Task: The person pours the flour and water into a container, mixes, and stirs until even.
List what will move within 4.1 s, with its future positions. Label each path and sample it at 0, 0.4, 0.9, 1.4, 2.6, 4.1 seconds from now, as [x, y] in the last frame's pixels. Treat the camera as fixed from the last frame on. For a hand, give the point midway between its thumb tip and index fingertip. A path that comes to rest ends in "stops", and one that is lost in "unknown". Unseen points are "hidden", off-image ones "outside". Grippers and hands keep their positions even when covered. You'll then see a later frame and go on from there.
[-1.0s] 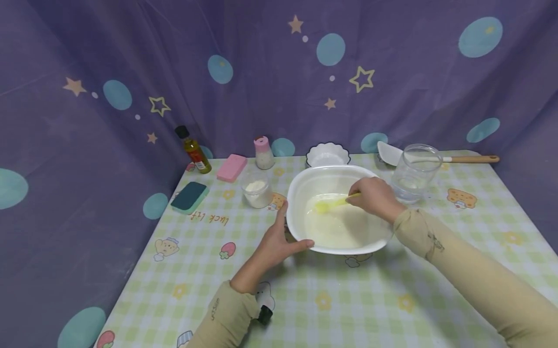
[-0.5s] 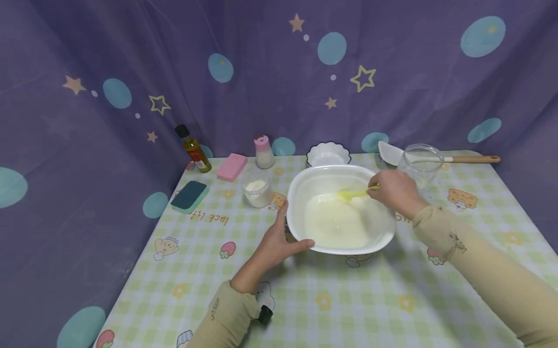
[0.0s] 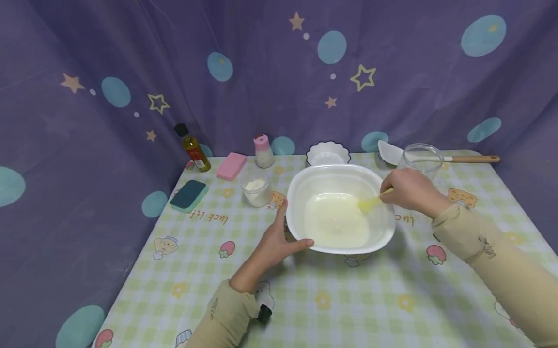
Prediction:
yellow plastic spoon: [375, 200] [367, 221] [340, 223] [333, 207] [373, 212] [351, 193]
right hand: [375, 198] [370, 214] [345, 218] [339, 204] [372, 206] [354, 193]

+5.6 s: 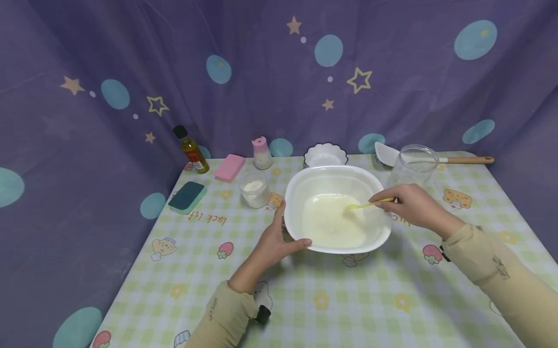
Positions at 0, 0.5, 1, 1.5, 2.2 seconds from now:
yellow plastic spoon: [370, 204] [375, 208] [379, 212] [386, 205] [435, 214]
right hand: [367, 203] [387, 205] [390, 219] [398, 215] [442, 229]

